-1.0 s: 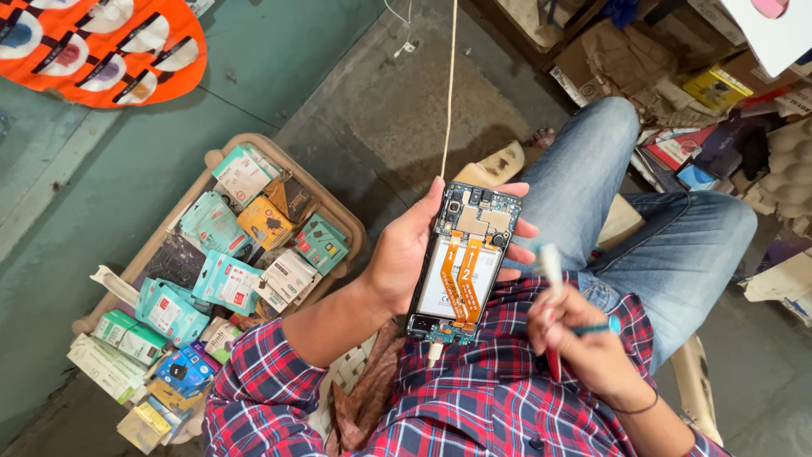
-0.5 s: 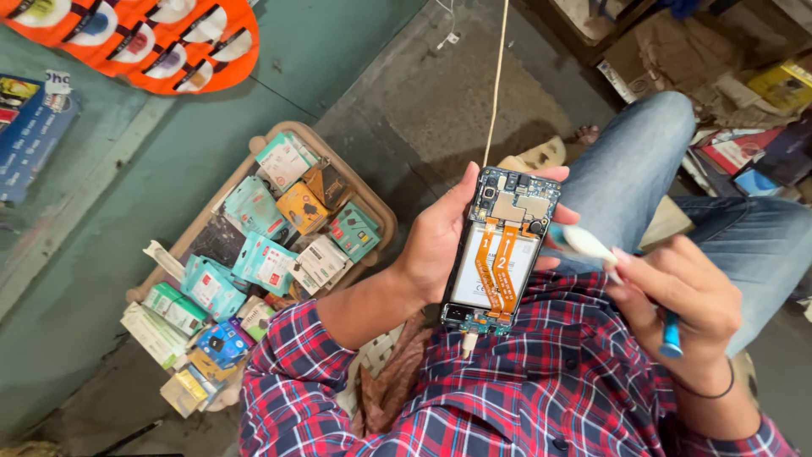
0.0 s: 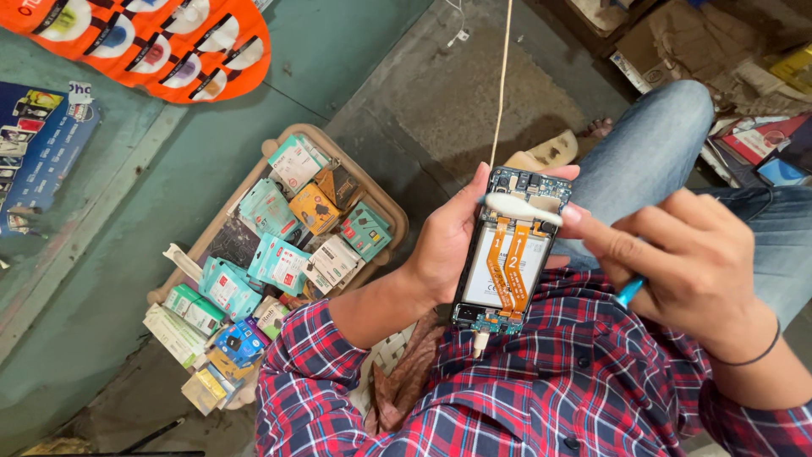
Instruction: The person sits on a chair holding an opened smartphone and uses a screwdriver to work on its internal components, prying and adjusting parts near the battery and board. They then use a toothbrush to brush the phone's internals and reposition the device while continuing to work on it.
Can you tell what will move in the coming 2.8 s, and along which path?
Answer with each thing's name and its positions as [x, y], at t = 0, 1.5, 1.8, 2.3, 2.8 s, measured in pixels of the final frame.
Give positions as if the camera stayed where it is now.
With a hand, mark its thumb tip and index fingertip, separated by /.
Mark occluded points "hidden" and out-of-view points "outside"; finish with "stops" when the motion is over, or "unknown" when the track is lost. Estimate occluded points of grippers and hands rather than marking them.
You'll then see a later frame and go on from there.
opened smartphone: [510, 251] [520, 261] stops
white-headed toothbrush: [558, 220] [567, 222] [566, 223] [600, 195] [601, 201]
blue-handled screwdriver: [633, 289] [652, 280] [652, 278] [690, 257] [697, 263]
left hand: [482, 157]/[568, 176] [479, 156]/[581, 191] [479, 156]/[582, 194] [481, 154]/[586, 195] [486, 155]/[589, 197]
right hand: [607, 249]/[573, 213] [630, 243]/[588, 211] [629, 237]/[587, 210] [655, 230]/[599, 187] [659, 240]/[606, 199]

